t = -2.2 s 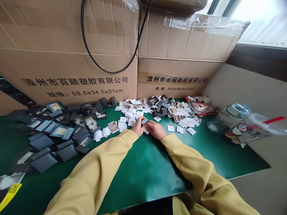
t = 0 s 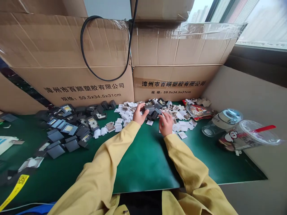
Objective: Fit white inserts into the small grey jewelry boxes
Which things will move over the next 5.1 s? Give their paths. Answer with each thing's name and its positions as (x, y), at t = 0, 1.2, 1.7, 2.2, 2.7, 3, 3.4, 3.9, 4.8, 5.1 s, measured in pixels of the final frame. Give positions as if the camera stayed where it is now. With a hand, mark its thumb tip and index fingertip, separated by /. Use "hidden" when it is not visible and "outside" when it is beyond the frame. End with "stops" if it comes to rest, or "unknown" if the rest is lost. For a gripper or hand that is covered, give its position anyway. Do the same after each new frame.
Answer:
small grey jewelry box: (100, 115) (100, 115) (100, 116) (100, 116) (138, 122) (144, 123) (146, 127) (147, 126) (146, 124) (145, 125)
white folded box insert: hidden hidden hidden (136, 117) (148, 124) (152, 120) (146, 125) (147, 127) (145, 124) (145, 123)
left hand: (148, 110)/(145, 103) (142, 113)/(143, 109) (106, 119)/(103, 115) (100, 117)/(100, 113) (137, 121)/(138, 116) (143, 122)/(142, 122) (145, 126)/(143, 119) (145, 125)/(147, 121) (145, 123)/(145, 120) (145, 123)/(144, 120)
right hand: (161, 120)/(158, 115) (138, 133)/(135, 130) (135, 119)/(134, 119) (136, 115)/(135, 116) (151, 123)/(150, 120) (155, 121)/(157, 116) (149, 124)/(151, 121) (149, 125)/(150, 121) (143, 133)/(144, 129) (143, 132)/(143, 128)

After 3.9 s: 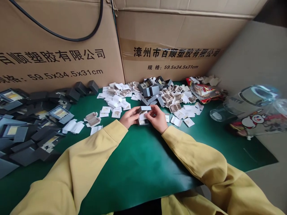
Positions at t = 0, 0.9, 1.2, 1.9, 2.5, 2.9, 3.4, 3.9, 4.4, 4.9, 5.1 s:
small grey jewelry box: (144, 116) (141, 113) (140, 114) (137, 113) (134, 115) (132, 114) (135, 113) (138, 116) (141, 119) stops
white folded box insert: (143, 116) (141, 113) (141, 112) (139, 113) (136, 117) (134, 114) (137, 114) (138, 117) (140, 120) stops
left hand: (141, 114)/(143, 108) (140, 111)/(140, 107) (141, 111)/(139, 108) (138, 110)/(138, 107) (138, 110)/(139, 107) (136, 109)/(137, 105) (128, 102)/(139, 103) (133, 104)/(141, 105) (139, 111)/(143, 108) (141, 114)/(145, 109) (141, 115)/(146, 110)
right hand: (146, 114)/(148, 108) (139, 125)/(139, 120) (138, 125)/(138, 118) (138, 125)/(136, 118) (138, 125)/(136, 119) (149, 116)/(146, 113) (146, 117)/(150, 113) (153, 110)/(150, 108) (149, 114)/(146, 113) (147, 114)/(145, 114) (147, 114)/(148, 111)

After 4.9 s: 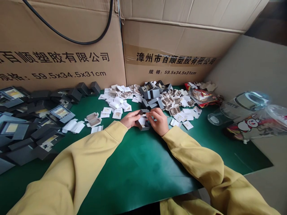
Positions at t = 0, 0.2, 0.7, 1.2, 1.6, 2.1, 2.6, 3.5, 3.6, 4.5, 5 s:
small grey jewelry box: (144, 121) (144, 121) (142, 125) (127, 119) (108, 126) (112, 119) (117, 123) (121, 121) (121, 121) (124, 121) (128, 120)
white folded box insert: (142, 122) (142, 122) (141, 128) (127, 121) (124, 122) (121, 123) (117, 124) (121, 122) (121, 122) (124, 123) (129, 125)
flat white lid insert: (144, 115) (145, 115) (137, 114) (128, 113) (126, 114) (123, 115) (120, 117) (125, 115) (125, 116) hidden hidden
white folded box insert: hidden hidden hidden hidden (115, 103) (137, 116) (133, 120) (133, 116) (133, 117) (139, 113) (139, 112)
left hand: (142, 115)/(146, 110) (143, 116)/(147, 111) (146, 120)/(147, 117) (126, 108)/(134, 108) (105, 116)/(114, 114) (111, 112)/(120, 112) (118, 113)/(126, 114) (125, 113)/(129, 113) (125, 113)/(129, 113) (126, 112)/(128, 106) (129, 118)/(129, 115)
right hand: (149, 116)/(146, 115) (148, 116)/(149, 113) (146, 118)/(147, 116) (141, 114)/(138, 115) (113, 108)/(113, 106) (140, 121)/(138, 116) (139, 124)/(133, 120) (136, 121)/(134, 112) (136, 122)/(134, 112) (137, 118)/(139, 110) (138, 117)/(139, 109)

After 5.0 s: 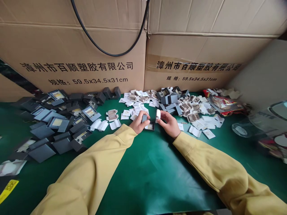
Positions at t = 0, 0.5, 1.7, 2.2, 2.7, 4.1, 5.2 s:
white folded box insert: (158, 115) (152, 122) (151, 123) (150, 123) (151, 125) stops
right hand: (157, 120)/(158, 112) (154, 127)/(152, 116) (152, 129)/(152, 124) (153, 129)/(153, 126) (155, 131)/(153, 128) (152, 128)/(149, 125) (150, 128)/(148, 127)

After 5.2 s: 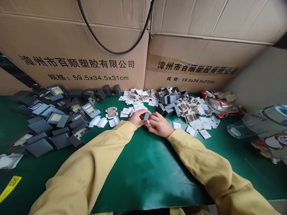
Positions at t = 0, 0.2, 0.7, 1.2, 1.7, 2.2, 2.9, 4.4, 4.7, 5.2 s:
small grey jewelry box: (147, 119) (146, 120) (147, 120) (146, 120) (149, 120) (152, 122) (152, 123) (156, 119) stops
white folded box insert: (148, 125) (148, 125) (149, 126) (151, 125) (152, 123) (155, 125) (154, 128) (157, 121) stops
left hand: (150, 122)/(151, 114) (150, 122)/(151, 114) (150, 123)/(152, 115) (150, 123)/(152, 115) (150, 119)/(151, 110) (152, 122)/(154, 111) (154, 124)/(154, 117) (154, 119)/(153, 120) stops
right hand: (148, 126)/(146, 125) (148, 126)/(146, 125) (148, 127)/(147, 126) (150, 133)/(144, 126) (157, 118)/(154, 116) (154, 121)/(156, 126) (154, 121)/(154, 123) (158, 116)/(159, 117) (159, 116)/(160, 112) (159, 116)/(160, 116)

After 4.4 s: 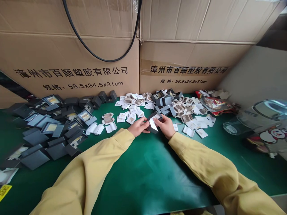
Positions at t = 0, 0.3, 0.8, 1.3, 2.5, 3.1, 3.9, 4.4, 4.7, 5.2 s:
small grey jewelry box: (153, 122) (152, 122) (154, 123) (153, 123) (154, 123) (158, 121) (159, 126) (200, 99) (185, 98) hidden
left hand: (150, 122)/(150, 123) (150, 119)/(150, 121) (151, 120)/(150, 121) (151, 120)/(151, 119) (151, 122)/(151, 118) (151, 128)/(155, 120) (150, 130)/(157, 124) (189, 103)/(202, 97) (184, 103)/(188, 99) (106, 115)/(103, 106)
right hand: (155, 119)/(155, 120) (156, 118)/(157, 115) (155, 118)/(157, 119) (157, 118)/(158, 118) (154, 121)/(157, 122) (155, 124)/(155, 122) (154, 132)/(155, 121) (199, 105)/(200, 99) (189, 109)/(192, 102) (178, 119)/(175, 126)

